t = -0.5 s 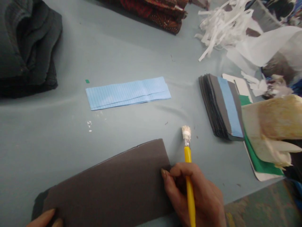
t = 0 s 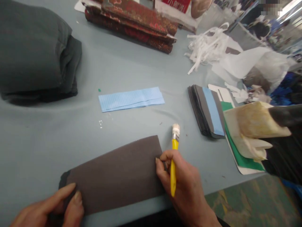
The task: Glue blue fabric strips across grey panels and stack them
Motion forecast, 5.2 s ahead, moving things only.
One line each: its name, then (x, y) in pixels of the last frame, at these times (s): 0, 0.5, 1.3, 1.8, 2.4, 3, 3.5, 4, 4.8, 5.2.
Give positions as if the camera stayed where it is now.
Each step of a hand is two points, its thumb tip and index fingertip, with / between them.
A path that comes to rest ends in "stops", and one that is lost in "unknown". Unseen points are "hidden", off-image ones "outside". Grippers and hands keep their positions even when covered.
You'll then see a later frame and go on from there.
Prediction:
yellow-handled glue brush: (174, 159) (171, 150) (151, 148) (155, 152) (143, 159) (148, 153) (145, 148) (146, 148) (147, 152) (155, 151)
grey tapered panel: (117, 177) (118, 175) (119, 177) (129, 171) (123, 175) (117, 175) (118, 175) (125, 172) (123, 173) (126, 172)
right hand: (162, 158)/(161, 165) (161, 158)/(155, 154) (146, 158)/(141, 157) (148, 160)/(142, 159) (123, 187)/(125, 164) (125, 198)/(132, 160) (130, 173)/(130, 155) (135, 165)/(131, 153) (127, 207)/(129, 159) (137, 198)/(138, 155)

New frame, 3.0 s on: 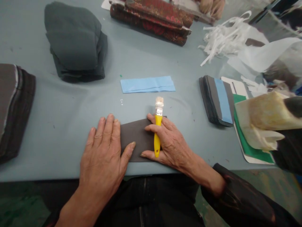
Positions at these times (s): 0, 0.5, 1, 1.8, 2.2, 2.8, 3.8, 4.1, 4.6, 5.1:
yellow-handled glue brush: (158, 127) (156, 124) (156, 125) (157, 126) (164, 127) (176, 128) (132, 154) (125, 148) (124, 142) (125, 139)
grey tapered panel: (133, 140) (136, 141) (140, 141) (137, 140) (140, 140) (140, 140) (134, 134) (133, 133) (136, 141) (136, 143)
left hand: (130, 144)/(117, 121) (129, 143)/(122, 118) (145, 151)/(138, 123) (142, 154)/(133, 123) (142, 154)/(132, 123) (107, 152)/(101, 125) (140, 173)/(138, 151) stops
right hand: (139, 156)/(144, 131) (142, 142)/(143, 128) (146, 137)/(144, 127) (140, 164)/(142, 131) (147, 160)/(149, 130) (159, 158)/(161, 131) (127, 140)/(126, 151) (115, 136)/(119, 147) (113, 130)/(117, 141) (111, 127)/(117, 138)

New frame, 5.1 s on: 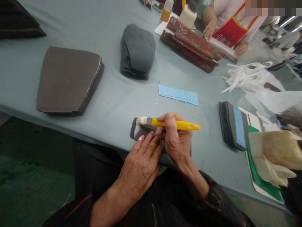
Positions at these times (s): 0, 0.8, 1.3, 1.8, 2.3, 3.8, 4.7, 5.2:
yellow-handled glue brush: (168, 124) (240, 149) (234, 143) (249, 151) (248, 153) (243, 150) (234, 114) (189, 98)
grey tapered panel: (159, 136) (162, 132) (162, 131) (164, 131) (165, 133) stops
blue fabric strip: (178, 95) (178, 95) (178, 95) (178, 95) (178, 95) (186, 91) (183, 85) (179, 78)
left hand: (159, 158)/(164, 141) (158, 157)/(168, 139) (157, 157)/(168, 139) (159, 160)/(164, 140) (162, 162)/(164, 141) (187, 93)/(182, 91) (191, 82)/(184, 87) (187, 73)/(181, 76)
right hand: (165, 110)/(157, 123) (256, 139)/(231, 144) (236, 132)/(221, 140) (254, 137)/(229, 145) (260, 141)/(226, 146) (250, 142)/(228, 148) (228, 107)/(216, 104) (187, 101)/(181, 97)

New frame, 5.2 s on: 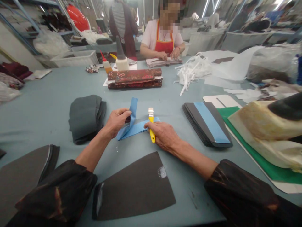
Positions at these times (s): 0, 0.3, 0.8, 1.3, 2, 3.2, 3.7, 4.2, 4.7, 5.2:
yellow-handled glue brush: (152, 125) (153, 127) (152, 126) (123, 193) outside outside outside outside outside outside
blue fabric strip: (132, 117) (92, 113) (26, 151) hidden outside hidden outside outside outside outside
left hand: (134, 110)/(132, 114) (88, 106)/(87, 108) (35, 132)/(40, 137) outside/(64, 216) outside outside outside outside outside outside
right hand: (151, 131)/(145, 128) (153, 132)/(145, 129) (149, 131)/(145, 130) (83, 210)/(95, 193) outside outside outside outside outside outside

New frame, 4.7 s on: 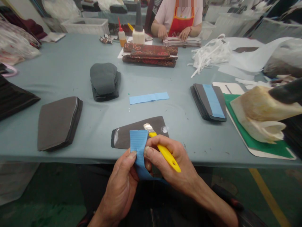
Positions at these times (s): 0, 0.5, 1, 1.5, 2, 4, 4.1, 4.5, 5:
yellow-handled glue brush: (162, 148) (160, 148) (160, 149) (160, 151) (144, 161) (155, 80) (154, 92) (153, 158) (150, 154)
blue fabric strip: (140, 159) (140, 159) (139, 156) (139, 152) (122, 152) hidden hidden (124, 167) (127, 159)
left hand: (140, 150)/(143, 161) (139, 151)/(144, 158) (134, 152)/(140, 151) (134, 151)/(135, 152) (122, 162)/(122, 153) unknown
right hand: (142, 150)/(146, 157) (141, 151)/(147, 159) (142, 152)/(145, 158) (144, 151)/(146, 157) (126, 160)/(125, 166) (140, 81)/(143, 88) (135, 94)/(141, 102) (123, 167)/(133, 166) (133, 155)/(136, 156)

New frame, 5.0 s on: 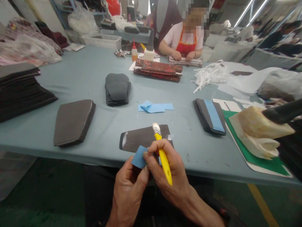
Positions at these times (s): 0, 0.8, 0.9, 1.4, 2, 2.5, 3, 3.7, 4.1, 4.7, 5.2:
yellow-handled glue brush: (162, 154) (143, 135) (141, 131) (137, 129) (137, 129) (137, 129) (136, 129) (137, 129) (136, 128) (137, 129) (134, 128)
blue fabric strip: (141, 158) (134, 150) (132, 146) (132, 141) (131, 141) (131, 141) (131, 141) (131, 142) (131, 141) stops
left hand: (152, 163)/(150, 159) (134, 150)/(137, 155) (131, 150)/(134, 155) (125, 149)/(132, 149) (124, 153)/(129, 151) (123, 156)/(127, 153) (122, 155)/(124, 146) (125, 155)/(126, 145) (125, 153)/(126, 146) (125, 153)/(126, 145) (125, 151)/(126, 146)
right hand: (147, 154)/(150, 155) (134, 142)/(135, 143) (133, 140)/(134, 139) (132, 138)/(133, 138) (131, 138)/(132, 137) (131, 139)/(132, 137) (131, 138)/(131, 136) (131, 138)/(131, 136) (130, 138)/(132, 136) (129, 139)/(131, 136) (128, 138)/(128, 136)

